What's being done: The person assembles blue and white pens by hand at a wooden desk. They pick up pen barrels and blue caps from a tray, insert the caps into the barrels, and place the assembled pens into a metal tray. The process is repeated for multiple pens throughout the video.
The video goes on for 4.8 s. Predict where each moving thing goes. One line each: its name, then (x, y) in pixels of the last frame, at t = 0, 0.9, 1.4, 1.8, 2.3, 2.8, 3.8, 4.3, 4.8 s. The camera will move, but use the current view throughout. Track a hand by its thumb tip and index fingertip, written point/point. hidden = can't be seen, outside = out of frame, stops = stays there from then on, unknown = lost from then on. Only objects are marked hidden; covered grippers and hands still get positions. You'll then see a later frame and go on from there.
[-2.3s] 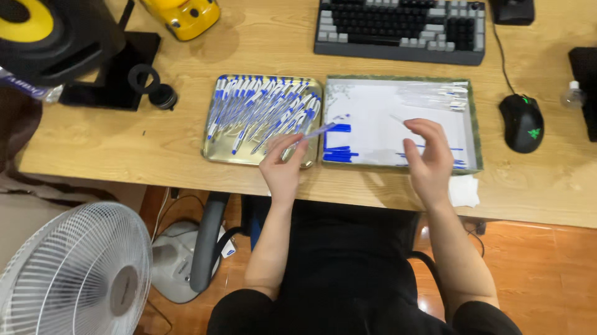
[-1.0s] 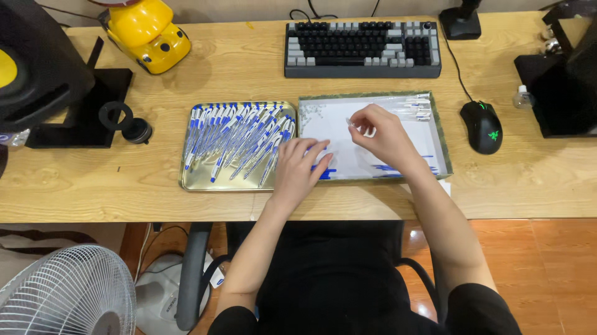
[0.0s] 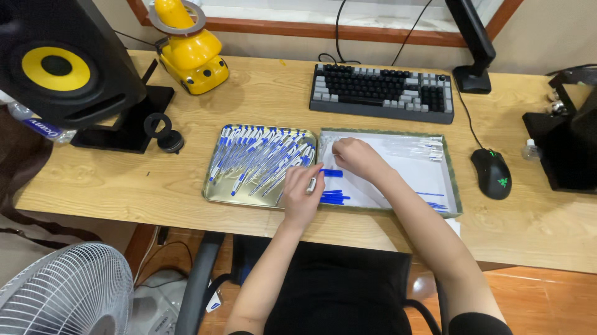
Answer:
clear pen barrel with white clip: (312, 183) (351, 164) (351, 181) (354, 189) (354, 189) (353, 188) (354, 189) (352, 190) (349, 189)
small metal spring: hidden hidden (381, 176) (374, 188) (376, 188) (374, 187) (375, 187) hidden hidden
left hand: (322, 174)/(324, 164) (362, 163)/(361, 146) (357, 184)/(361, 170) (358, 192)/(363, 182) (356, 192)/(361, 181) (352, 190)/(359, 181) stops
right hand: (338, 156)/(336, 154) (376, 146)/(376, 140) (386, 174)/(387, 169) (377, 189)/(380, 184) (380, 188)/(380, 185) (377, 188)/(377, 185) (379, 187)/(378, 183) (372, 192)/(368, 184) (412, 195)/(414, 195)

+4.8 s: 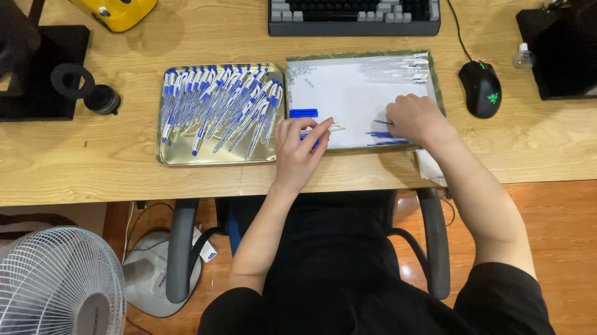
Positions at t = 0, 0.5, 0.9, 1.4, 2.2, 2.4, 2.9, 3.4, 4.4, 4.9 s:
clear pen barrel with white clip: (324, 129) (321, 128) (324, 129) (303, 123) (298, 121) (297, 120) (312, 128) (312, 127) (314, 129) (316, 131)
thin blue ink refill: (384, 123) (365, 122) (355, 125) hidden hidden hidden hidden hidden hidden hidden
blue pen cap tube: hidden hidden hidden hidden hidden (308, 108) (343, 124) (348, 121) (348, 124) (339, 127)
left hand: (325, 130)/(331, 119) (321, 130)/(327, 118) (323, 130)/(330, 120) (305, 125)/(304, 114) (300, 125)/(297, 114) (299, 125)/(296, 113) (315, 129)/(320, 120) (312, 129)/(316, 122) (313, 131)/(318, 124) (316, 132)/(322, 125)
right hand: (396, 123)/(398, 123) (369, 128)/(368, 118) (365, 125)/(363, 122) (333, 75)/(329, 71) (318, 115)/(309, 105) (320, 114)/(312, 105) (345, 126)/(339, 122) (354, 121)/(352, 121) (354, 118)/(351, 121) (347, 125)/(345, 130)

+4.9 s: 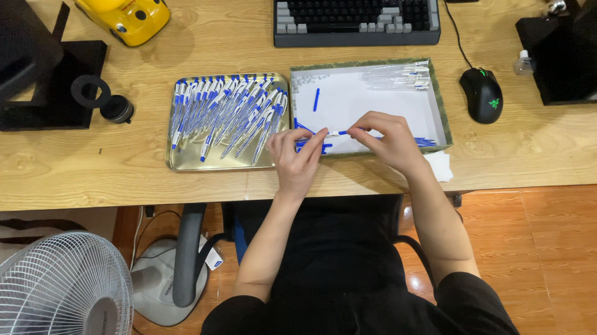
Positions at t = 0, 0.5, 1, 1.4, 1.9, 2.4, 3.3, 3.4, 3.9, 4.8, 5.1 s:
clear pen barrel with white clip: (321, 136) (322, 133) (329, 140) (332, 140) (332, 141) (327, 139) (320, 139) (323, 139) hidden hidden hidden
clear pen barrel with white clip: hidden hidden hidden hidden hidden hidden hidden hidden hidden (381, 95) (332, 109)
left hand: (321, 137)/(326, 130) (320, 135)/(323, 125) (329, 142)/(334, 130) (334, 142)/(330, 128) (334, 143)/(329, 130) (328, 142)/(322, 124) (320, 141)/(315, 125) (322, 141)/(318, 131) (262, 112)/(250, 109) (364, 154)/(367, 147) (332, 123)/(320, 96)
right hand: (351, 130)/(349, 134) (350, 141)/(346, 121) (345, 149)/(341, 134) (348, 145)/(347, 131) (355, 139)/(354, 127) (357, 142)/(352, 129) (346, 147)/(339, 131) (353, 142)/(343, 128) (391, 120)/(375, 117) (385, 98)/(386, 90) (346, 100)/(352, 79)

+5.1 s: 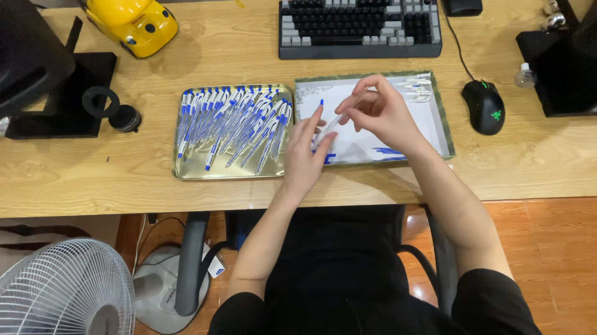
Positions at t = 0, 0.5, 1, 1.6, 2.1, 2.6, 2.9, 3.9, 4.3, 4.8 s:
clear pen barrel with white clip: (334, 122) (281, 132) (290, 137) (297, 156) (313, 165) (310, 166) (317, 163) (320, 142) (319, 145) (314, 141)
small metal spring: hidden hidden hidden (327, 103) (335, 150) hidden hidden hidden hidden hidden
thin blue ink refill: hidden hidden hidden hidden hidden hidden (379, 150) (375, 120) (378, 121) (344, 125)
left hand: (333, 135)/(322, 109) (283, 139)/(274, 130) (290, 143)/(280, 138) (302, 153)/(286, 127) (332, 166)/(327, 153) (328, 164)/(325, 149) (334, 163)/(331, 148) (337, 143)/(335, 130) (339, 144)/(337, 132) (331, 141)/(328, 128)
right hand: (348, 113)/(353, 93) (300, 118)/(309, 116) (299, 123)/(301, 111) (331, 103)/(330, 92) (339, 150)/(339, 146) (355, 146)/(353, 143) (383, 150)/(386, 150) (375, 107)/(382, 102) (406, 107)/(414, 104) (353, 115)/(357, 107)

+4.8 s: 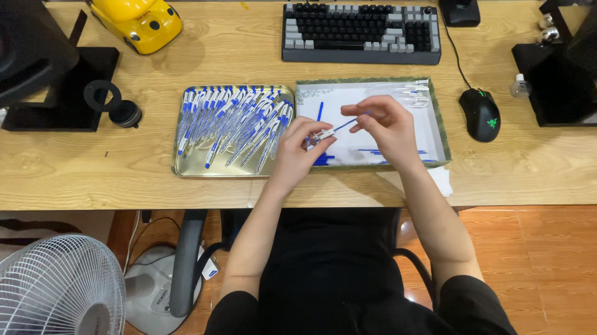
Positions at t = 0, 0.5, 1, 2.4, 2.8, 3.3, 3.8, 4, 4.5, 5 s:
clear pen barrel with white clip: (317, 139) (309, 134) (312, 137) (315, 142) (327, 150) (334, 152) (343, 146) (350, 155) hidden hidden
blue pen cap tube: (320, 112) (320, 114) (336, 120) (343, 132) (346, 147) (343, 150) hidden hidden hidden hidden
left hand: (333, 139)/(331, 126) (323, 134)/(319, 123) (325, 137)/(322, 125) (326, 140)/(325, 133) (332, 149)/(334, 142) (331, 153)/(338, 143) (331, 167)/(338, 149) (329, 249)/(333, 240) (237, 247)/(239, 232) (201, 261)/(208, 258)
right hand: (356, 114)/(360, 106) (331, 116)/(321, 111) (337, 126)/(334, 116) (342, 134)/(351, 126) (352, 147)/(352, 141) (344, 157)/(345, 144) (358, 142)/(365, 132) (372, 133)/(364, 134) (395, 255)/(397, 228) (427, 238)/(421, 228)

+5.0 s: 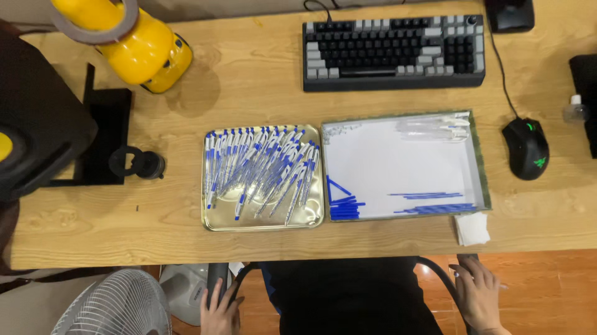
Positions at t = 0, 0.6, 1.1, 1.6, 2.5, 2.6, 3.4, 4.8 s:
clear pen barrel with white clip: hidden (445, 286) (384, 202) (375, 210) (354, 240) (351, 236) hidden hidden
blue pen cap tube: hidden (450, 290) (432, 252) (409, 206) hidden hidden hidden hidden
left hand: (237, 306)/(243, 302) (331, 305)/(341, 296) (354, 218)/(357, 209) (340, 220)/(340, 214) (326, 247)/(328, 243) (320, 241)/(321, 237) (362, 197)/(361, 187) (352, 179)/(348, 173)
right hand: (459, 277)/(453, 268) (440, 278)/(428, 272) (419, 178)/(403, 193) (391, 210)/(390, 186) (366, 241)/(369, 232) (363, 240)/(364, 229) (426, 161)/(428, 150) (355, 197)/(344, 194)

